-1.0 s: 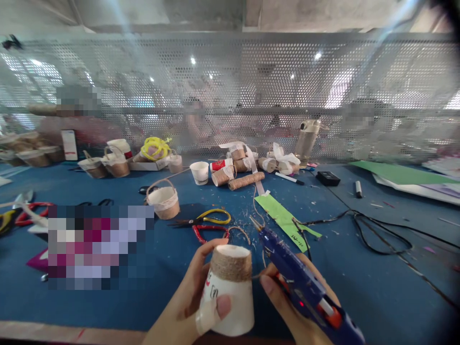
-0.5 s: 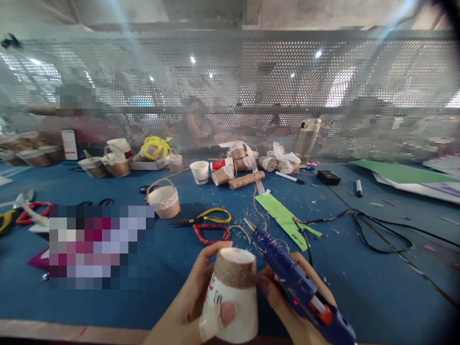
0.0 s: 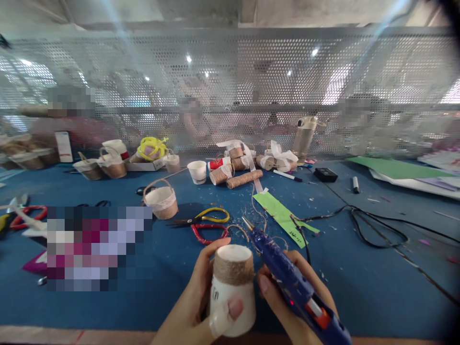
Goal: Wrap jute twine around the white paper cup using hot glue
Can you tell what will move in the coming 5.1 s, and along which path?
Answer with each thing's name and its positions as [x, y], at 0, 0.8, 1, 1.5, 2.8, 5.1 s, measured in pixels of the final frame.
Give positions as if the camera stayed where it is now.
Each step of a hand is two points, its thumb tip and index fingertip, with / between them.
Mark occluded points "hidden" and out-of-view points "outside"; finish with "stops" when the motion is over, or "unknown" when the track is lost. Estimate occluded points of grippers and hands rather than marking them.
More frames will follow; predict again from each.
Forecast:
white paper cup partly wrapped in twine: [233, 289] [232, 286] [231, 280] [222, 273] [223, 269] [225, 278]
blue hot glue gun: [293, 283] [287, 282] [288, 281] [310, 292] [302, 303] [307, 284]
jute twine strand: [257, 274] [255, 268] [257, 269] [261, 268] [262, 254] [254, 277]
left hand: [236, 290]/[228, 244] [245, 287]/[222, 242] [251, 287]/[228, 247] [232, 271]/[220, 242] [223, 262]/[214, 239] [233, 271]/[229, 247]
right hand: [262, 273]/[269, 284] [261, 272]/[266, 280] [261, 271]/[265, 276] [291, 280]/[304, 299] [289, 291]/[312, 309] [262, 276]/[269, 279]

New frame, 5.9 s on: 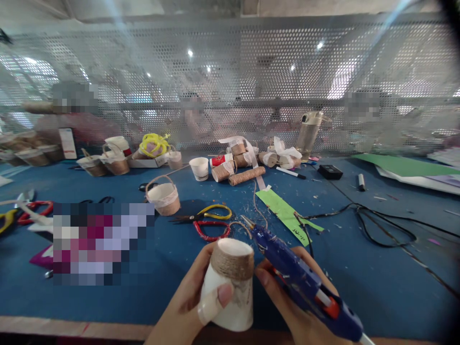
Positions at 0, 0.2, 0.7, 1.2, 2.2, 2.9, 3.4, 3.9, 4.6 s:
white paper cup partly wrapped in twine: [230, 284] [229, 284] [231, 280] [221, 274] [216, 284] [221, 272] stops
blue hot glue gun: [302, 280] [296, 278] [296, 279] [294, 275] hidden hidden [307, 298] [307, 302] [306, 303]
jute twine strand: [255, 271] [254, 271] [256, 266] [251, 266] hidden hidden [262, 248] stops
left hand: [234, 272]/[232, 247] [229, 270]/[229, 246] [240, 286]/[236, 245] [228, 276]/[225, 241] [208, 286]/[226, 245] [218, 271]/[224, 240] [218, 261]/[223, 236] [219, 261]/[226, 235] [222, 263]/[226, 237]
right hand: [263, 267]/[269, 275] [260, 270]/[267, 277] [261, 270]/[271, 281] [262, 268]/[264, 267] unknown

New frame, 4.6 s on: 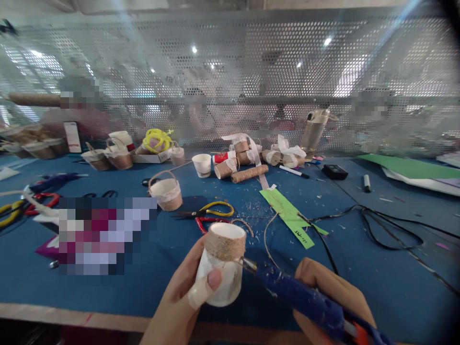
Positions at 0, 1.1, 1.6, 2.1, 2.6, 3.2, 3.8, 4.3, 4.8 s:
white paper cup partly wrapped in twine: [222, 265] [220, 271] [219, 274] [224, 269] [220, 269] [217, 272] [227, 270] [228, 273] [229, 279]
blue hot glue gun: [308, 302] [309, 303] [309, 302] [310, 306] [309, 303] [310, 302] [312, 284] [328, 277] [330, 278]
jute twine strand: [266, 245] [266, 245] [266, 245] [266, 245] [266, 245] [266, 245] [260, 281] [261, 279] [262, 275]
left hand: [224, 260]/[228, 234] [216, 264]/[226, 238] [213, 265]/[227, 237] [223, 262]/[227, 239] [219, 258]/[229, 238] [209, 261]/[225, 239] [225, 263]/[223, 236] [237, 272]/[223, 231] [232, 276]/[222, 236]
right hand: [297, 291]/[316, 312] [299, 297]/[322, 317] [300, 295]/[322, 317] [300, 289]/[324, 315] [299, 298]/[322, 318] [300, 294]/[322, 316] [275, 281]/[274, 274] [276, 278]/[296, 298] [271, 269]/[285, 295]

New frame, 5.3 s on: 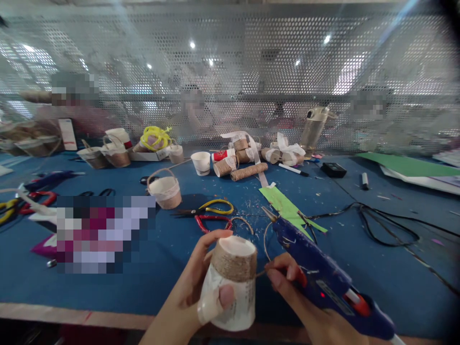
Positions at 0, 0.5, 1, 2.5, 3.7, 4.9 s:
white paper cup partly wrapped in twine: [231, 283] [232, 287] [236, 287] [224, 265] stops
blue hot glue gun: [322, 271] [310, 275] [306, 276] [316, 301] [316, 305] [315, 301]
jute twine strand: [262, 272] [260, 272] [266, 266] [260, 241] stops
left hand: [237, 279]/[227, 238] [233, 282]/[228, 240] [241, 298]/[236, 239] [227, 264]/[225, 232] [225, 262]/[226, 235] [223, 255]/[227, 232]
right hand: [273, 275]/[276, 286] [270, 273]/[269, 281] [267, 274]/[271, 282] [304, 294]/[320, 311] [301, 286]/[324, 314] [293, 281]/[322, 314]

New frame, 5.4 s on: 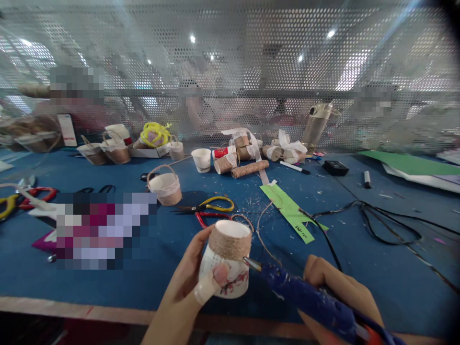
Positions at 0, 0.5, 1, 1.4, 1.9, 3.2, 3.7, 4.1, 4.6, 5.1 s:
blue hot glue gun: [314, 302] [314, 302] [316, 297] [314, 303] [317, 298] [316, 300] [316, 298] [340, 282] [306, 274] [318, 271]
jute twine strand: [260, 239] [260, 239] [260, 239] [260, 239] [260, 239] [260, 239] [260, 239] [260, 239] [257, 257] [261, 262]
left hand: [228, 257]/[224, 229] [226, 258]/[224, 229] [217, 253]/[218, 228] [227, 259]/[228, 230] [217, 254]/[224, 228] [220, 256]/[222, 231] [220, 256]/[221, 228] [218, 254]/[218, 229] [225, 256]/[221, 229] [228, 259]/[223, 232]
right hand: [295, 284]/[324, 315] [300, 279]/[332, 307] [301, 287]/[325, 308] [299, 281]/[327, 312] [294, 282]/[327, 312] [295, 275]/[322, 309] [294, 277]/[324, 309] [310, 269]/[325, 294] [261, 266]/[271, 267] [269, 264]/[286, 284]

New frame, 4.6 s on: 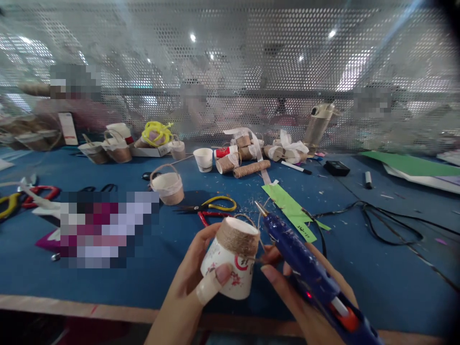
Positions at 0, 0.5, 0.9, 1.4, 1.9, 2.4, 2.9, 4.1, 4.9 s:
blue hot glue gun: [310, 273] [322, 270] [308, 262] [309, 260] [305, 265] [304, 263] [293, 279] [320, 299] [307, 304]
left hand: [230, 256]/[225, 228] [233, 258]/[227, 231] [233, 261]/[226, 231] [239, 263]/[237, 236] [242, 262]/[233, 233] [235, 264]/[232, 236] [229, 258]/[231, 230] [223, 257]/[218, 226] [232, 259]/[216, 227]
right hand: [266, 265]/[275, 266] [274, 264]/[291, 283] [266, 262]/[281, 281] [269, 269]/[278, 277] [266, 265]/[278, 281] [263, 266]/[278, 278] [242, 302]/[273, 290] [293, 289]/[312, 311] [297, 279]/[323, 311]

